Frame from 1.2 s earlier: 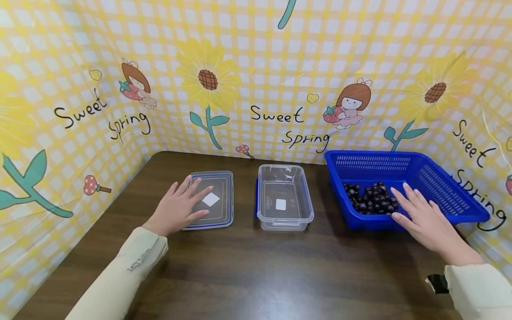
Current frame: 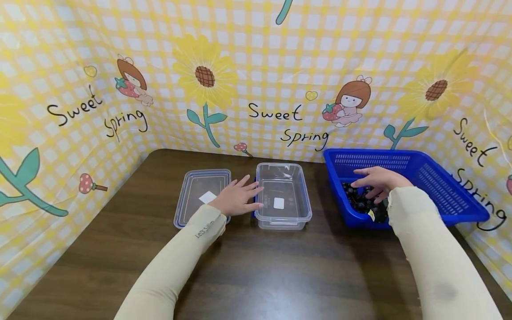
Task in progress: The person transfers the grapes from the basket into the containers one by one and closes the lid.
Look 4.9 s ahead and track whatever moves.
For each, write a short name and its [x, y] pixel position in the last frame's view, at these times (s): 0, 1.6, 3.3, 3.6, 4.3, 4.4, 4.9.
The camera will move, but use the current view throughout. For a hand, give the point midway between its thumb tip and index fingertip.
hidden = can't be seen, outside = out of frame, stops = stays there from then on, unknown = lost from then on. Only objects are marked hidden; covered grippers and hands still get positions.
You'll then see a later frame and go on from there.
bunch of dark grapes: [356, 199] [356, 197] [360, 190] [363, 185] [366, 169] [365, 167] [356, 163]
right hand: [342, 177] [338, 188] [350, 184] [351, 177] [356, 155] [355, 152] [347, 147]

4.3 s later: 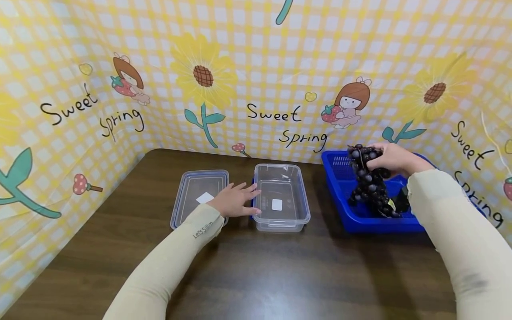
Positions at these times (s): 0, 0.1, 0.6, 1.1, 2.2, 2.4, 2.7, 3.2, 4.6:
bunch of dark grapes: [365, 171] [364, 169] [356, 165] [339, 162] [279, 189] [278, 194] [277, 197] [273, 200] [270, 201]
right hand: [355, 157] [354, 154] [346, 149] [326, 147] [271, 176] [270, 182] [268, 188] [264, 187] [334, 159]

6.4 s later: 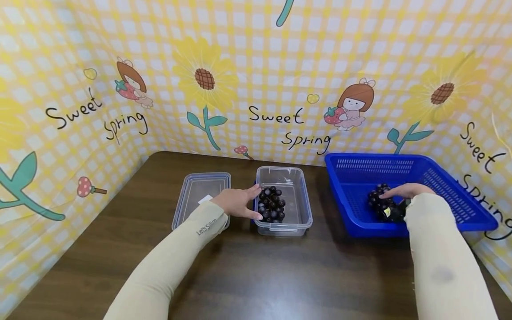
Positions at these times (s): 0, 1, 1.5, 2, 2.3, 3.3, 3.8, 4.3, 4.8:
bunch of dark grapes: [383, 201] [380, 201] [381, 193] [383, 184] [383, 179] [341, 170] [321, 175] [302, 197] [294, 199]

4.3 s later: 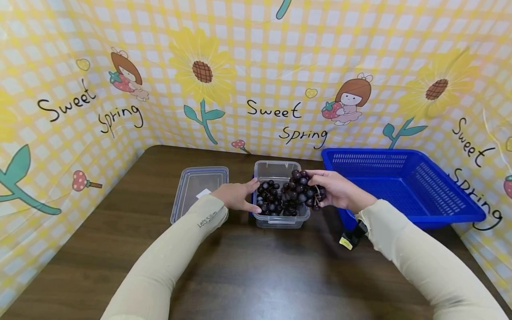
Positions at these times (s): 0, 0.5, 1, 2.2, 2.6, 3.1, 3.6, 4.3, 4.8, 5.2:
bunch of dark grapes: [301, 191] [292, 193] stops
left hand: [253, 196] [253, 196] [253, 196] [255, 196] [254, 198] [218, 198] [178, 211] [166, 212] [166, 217] [169, 222]
right hand: [297, 177] [288, 177] [280, 179] [293, 182] [291, 183] [277, 185] [230, 199] [218, 222] [217, 216] [215, 217]

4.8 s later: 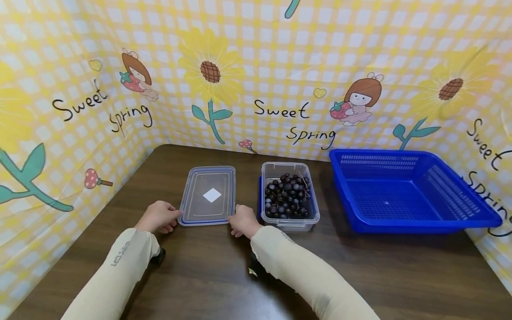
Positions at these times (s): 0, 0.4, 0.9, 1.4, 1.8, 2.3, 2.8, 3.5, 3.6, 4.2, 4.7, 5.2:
clear plastic lid with blue rim: [209, 195] [209, 196] [206, 198] [209, 196] [223, 185] [267, 179] [290, 177] [288, 172] [286, 170] [292, 159] [295, 160] [291, 168]
left hand: [173, 215] [176, 221] [174, 223] [175, 221] [188, 211] [230, 200] [248, 194] [242, 177] [241, 172] [248, 163] [254, 159] [253, 160]
right hand: [223, 216] [222, 217] [221, 217] [227, 212] [244, 201] [286, 197] [311, 185] [309, 168] [309, 168] [308, 162] [312, 155] [308, 160]

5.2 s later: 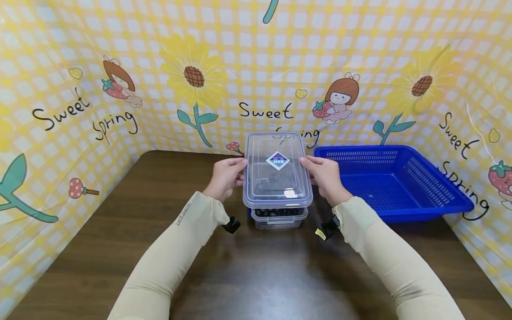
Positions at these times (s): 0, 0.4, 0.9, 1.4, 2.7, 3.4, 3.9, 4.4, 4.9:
clear plastic lid with blue rim: [277, 167] [274, 167] [276, 173] [276, 182] [277, 185] stops
left hand: [240, 161] [242, 165] [246, 172] [245, 179] [247, 183] [247, 183] unknown
right hand: [294, 158] [288, 167] [288, 174] [288, 181] [289, 184] [290, 184] [290, 185] [290, 185] [289, 190]

